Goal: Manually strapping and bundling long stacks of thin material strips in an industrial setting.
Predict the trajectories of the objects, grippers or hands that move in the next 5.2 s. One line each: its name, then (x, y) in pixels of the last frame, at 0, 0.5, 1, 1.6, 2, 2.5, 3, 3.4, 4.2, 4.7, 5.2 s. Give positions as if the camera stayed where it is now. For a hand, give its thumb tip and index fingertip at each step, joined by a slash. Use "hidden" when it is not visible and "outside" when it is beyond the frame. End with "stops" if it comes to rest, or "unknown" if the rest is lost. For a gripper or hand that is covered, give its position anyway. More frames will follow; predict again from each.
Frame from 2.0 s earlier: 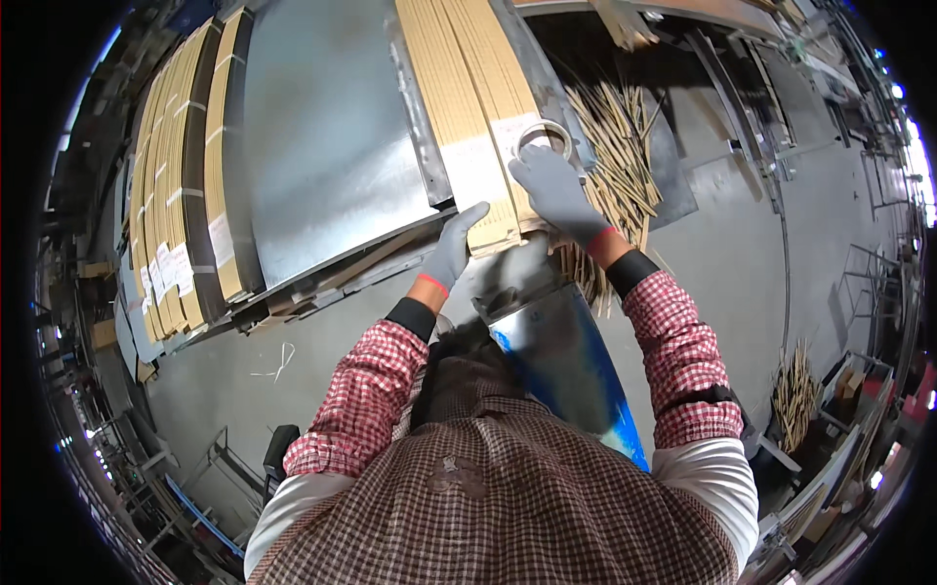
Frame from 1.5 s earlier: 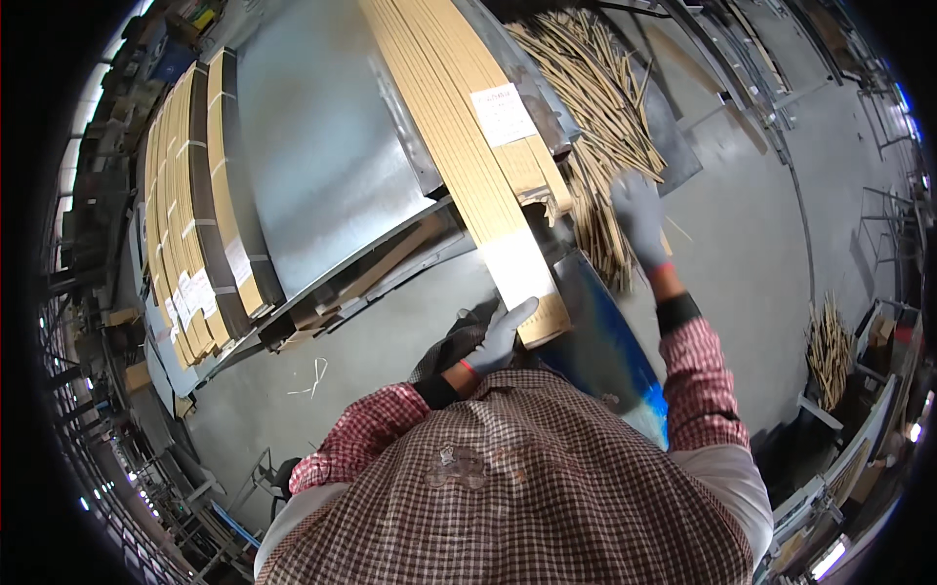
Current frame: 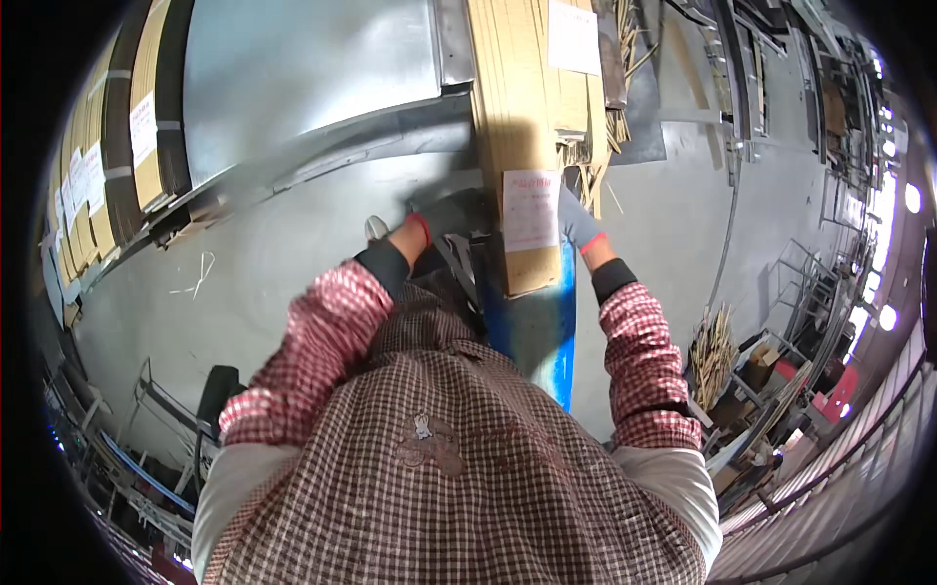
bundle of long tan strips: (515, 124) (520, 86) (513, 80) (513, 118) (519, 124) (514, 136) (506, 166) (506, 166) (506, 166) (518, 151) (506, 100)
roll of white tape: hidden (553, 261) (590, 200) (579, 276) (585, 207) (567, 220) (493, 301) (533, 275) (588, 238) (596, 196) (583, 220)
long grey metal bar: (455, 41) (455, 41) (455, 41) (455, 41) (455, 41) (455, 41) (455, 41) (455, 41) (455, 41) (455, 41) outside
left hand: (485, 214)/(500, 199) (513, 254)/(528, 235) (558, 239)/(556, 200) (525, 284)/(515, 251) (525, 213)/(504, 188) (535, 224)/(491, 184) (486, 324)/(487, 249) (501, 219)/(508, 205) (559, 236)/(560, 223) (567, 231)/(564, 213) (457, 84)/(447, 66)
right hand: (525, 197)/(519, 193) (505, 236)/(554, 198) (560, 224)/(560, 218) (572, 293)/(566, 292) (586, 205)/(589, 203) (556, 224)/(561, 221) (515, 329)/(477, 318) (528, 209)/(523, 199) (577, 264)/(585, 229) (575, 212)/(570, 211) (507, 229)/(552, 203)

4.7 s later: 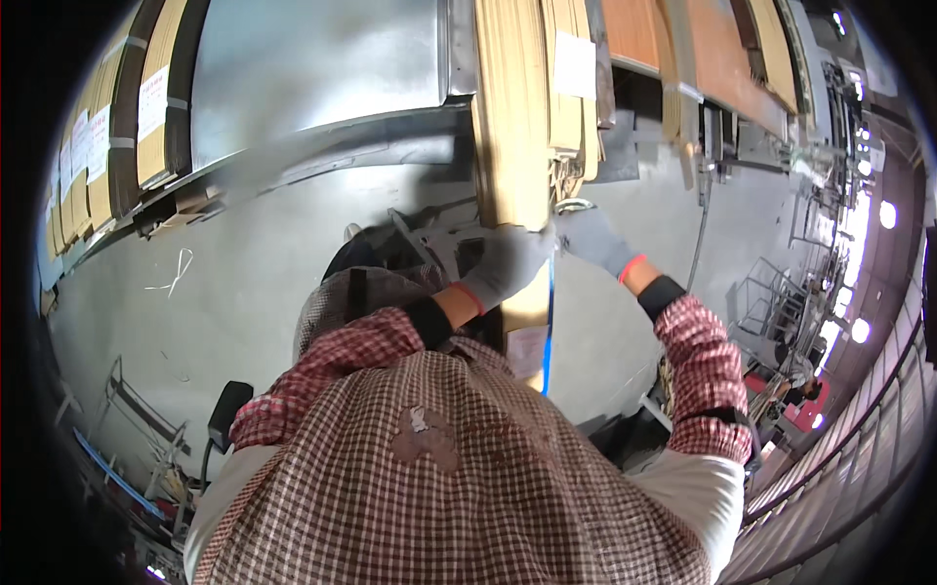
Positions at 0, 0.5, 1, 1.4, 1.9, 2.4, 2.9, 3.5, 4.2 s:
bundle of long tan strips: (515, 161) (508, 116) (512, 128) (508, 166) (509, 178) (501, 178) (507, 183) (510, 205) (517, 169)
roll of white tape: (574, 211) (563, 229) (568, 233) (563, 238) (558, 243) (553, 233) (571, 260) (570, 254) (569, 248)
long grey metal bar: (461, 48) outside (412, 10) (401, 63) stops
left hand: (547, 240)/(546, 223) (456, 101)/(449, 83) (395, 147)/(388, 129) (519, 280)/(501, 232) (509, 233)/(485, 199) (509, 207)/(488, 192) (502, 255)/(470, 205) (480, 228)/(479, 219) (533, 248)/(543, 243)
right hand: (554, 225)/(549, 224) (494, 237)/(536, 214) (509, 224)/(550, 207) (525, 265)/(531, 267) (520, 229)/(535, 238) (513, 222)/(527, 228) (558, 277)/(549, 250) (526, 229)/(524, 227) (500, 245)/(540, 212)

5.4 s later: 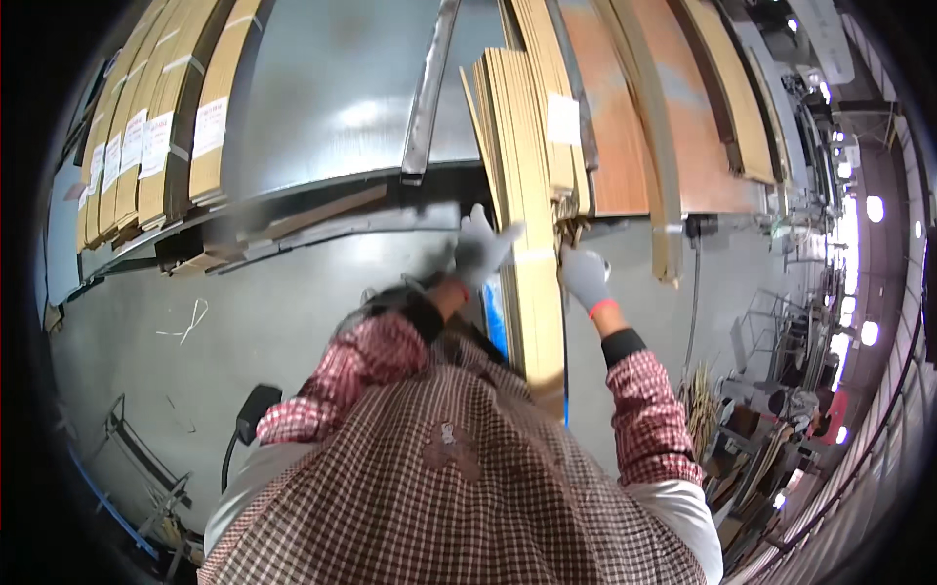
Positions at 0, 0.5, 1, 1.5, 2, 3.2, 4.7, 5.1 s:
bundle of long tan strips: (530, 241) (520, 270) (513, 284) (519, 325) (519, 351) (519, 351) (519, 351) (526, 355)
roll of white tape: (597, 268) (565, 262) (554, 250) (553, 237) (540, 272) (578, 254) (562, 271) (566, 252)
left hand: (517, 225)/(489, 216) (511, 282)/(501, 269) (483, 226)/(477, 224) (524, 266)/(511, 245) (517, 309)/(492, 240) (445, 291)/(441, 271) (542, 277)/(541, 263) (558, 270)/(556, 264)
right hand: (566, 262)/(565, 263) (551, 274)/(544, 266) (550, 260)/(549, 256) (540, 253)/(538, 250) (549, 304)/(520, 274) (578, 252)/(570, 252) (590, 271)/(593, 257) (554, 260)/(560, 260)

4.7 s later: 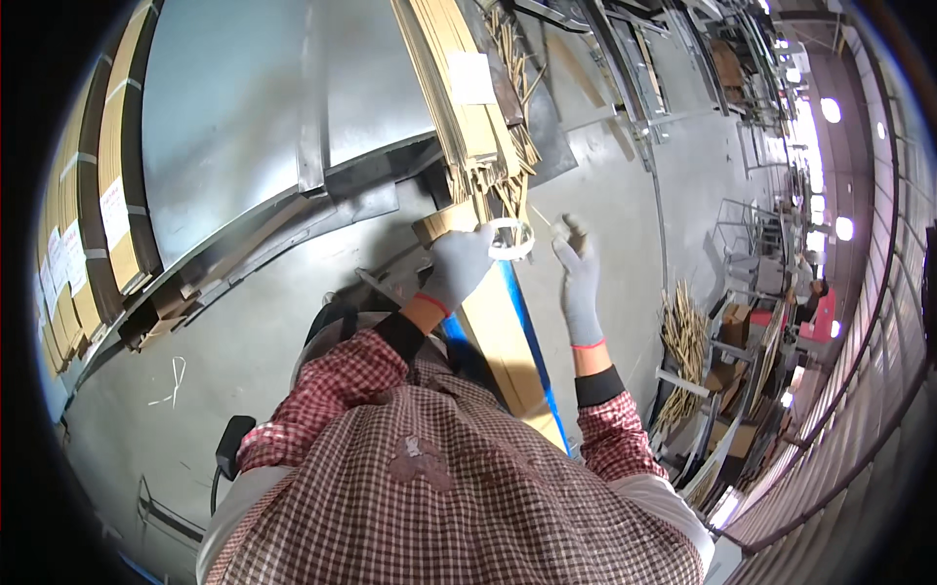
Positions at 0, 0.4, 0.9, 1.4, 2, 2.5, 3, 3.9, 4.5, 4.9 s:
bundle of long tan strips: (498, 329) (497, 326) (501, 331) (481, 311) (268, 120) (122, 101) (102, 144) stops
bundle of long tan strips: (457, 73) (457, 73) (457, 73) (457, 73) (457, 73) (457, 73) (457, 73) (457, 73) (447, 7) (455, 87)
roll of white tape: (508, 238) (508, 216) (568, 190) (504, 219) hidden hidden (221, 60) (398, 123) (489, 171) (530, 257)
long grey metal bar: (313, 95) (313, 95) (313, 95) (313, 95) (313, 95) (313, 95) (313, 95) (438, 19) (421, 62) (421, 62)
dark rusty metal bar: (502, 73) (502, 73) (502, 73) (502, 73) hidden hidden hidden (488, 51) (495, 63) (495, 63)
left hand: (488, 250)/(483, 236) (502, 240)/(498, 235) (496, 255)/(494, 254) (446, 240)/(452, 224) (204, 250)/(194, 215) (255, 400)/(261, 400) (288, 245)/(263, 206) (412, 130)/(397, 98) (443, 140)/(452, 145) (500, 273)/(503, 263)
right hand: (535, 239)/(536, 221) (497, 229)/(504, 226) (519, 201)/(517, 192) (475, 222)/(485, 222) (335, 257)/(326, 230) unknown

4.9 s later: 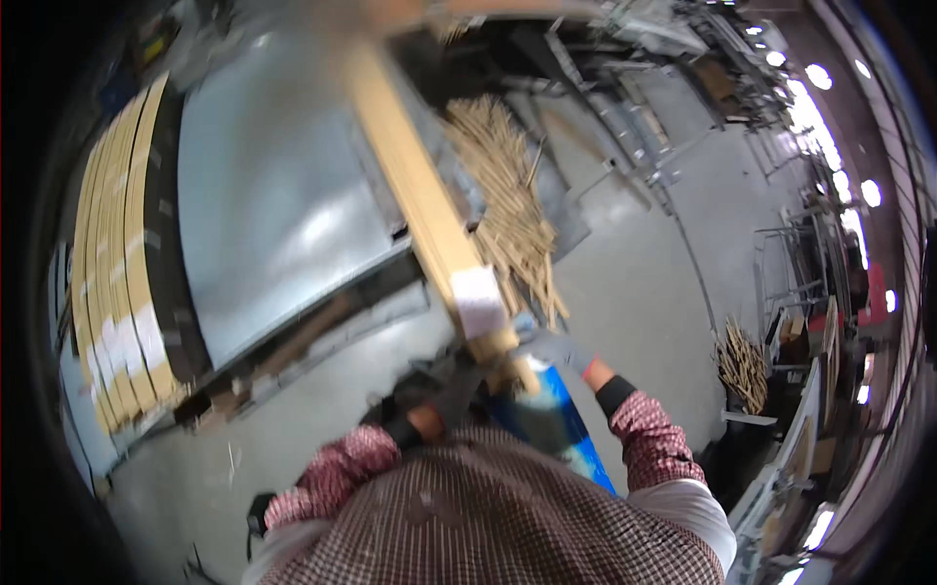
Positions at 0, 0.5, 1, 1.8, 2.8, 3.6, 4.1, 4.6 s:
bundle of long tan strips: (417, 197) (441, 226) (449, 242) (444, 210) (440, 214) (455, 252) (456, 266) (460, 261)
roll of white tape: (530, 336) (544, 317) (533, 292) (524, 291) hidden (527, 301) (516, 289) (533, 289)
left hand: (497, 357)/(502, 347) (494, 367)/(464, 355) (443, 335)/(437, 316) (512, 304)/(517, 291) (463, 283)/(451, 287) (485, 303)/(454, 301) (475, 294)/(459, 295) (477, 323)/(458, 330)
right hand: (520, 357)/(506, 347) (535, 334)/(517, 316) (525, 311)/(515, 306) (482, 340)/(502, 292) (479, 259)/(493, 259) (492, 326)/(511, 314) (479, 311)/(497, 298) (515, 315)/(512, 294)

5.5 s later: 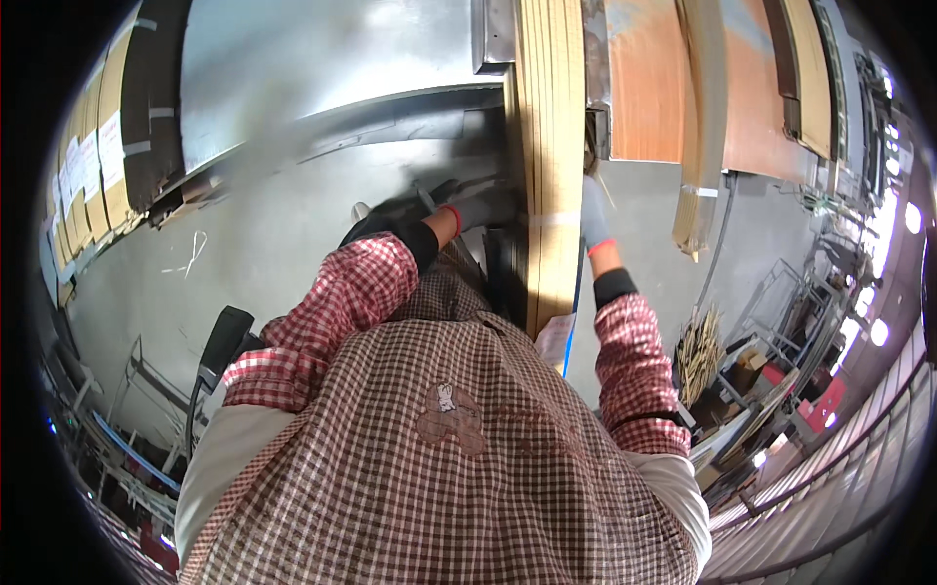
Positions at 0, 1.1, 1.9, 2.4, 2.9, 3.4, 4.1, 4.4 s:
bundle of long tan strips: (552, 154) (519, 120) (530, 112) (519, 127) (513, 146) (516, 148) (534, 171) (534, 171)
left hand: (509, 219)/(511, 214) (562, 216)/(562, 198) (547, 196)/(504, 178) (533, 165)/(506, 127) (525, 198)/(510, 184) (525, 184)/(487, 170) (483, 200)/(493, 187) (491, 210)/(496, 201)
right hand: (556, 181)/(552, 176) (586, 203)/(586, 198) (558, 204)/(560, 198) (542, 185)/(552, 196) (534, 208)/(547, 213) (550, 199)/(559, 189) (551, 196)/(545, 187) (550, 196)/(575, 171)

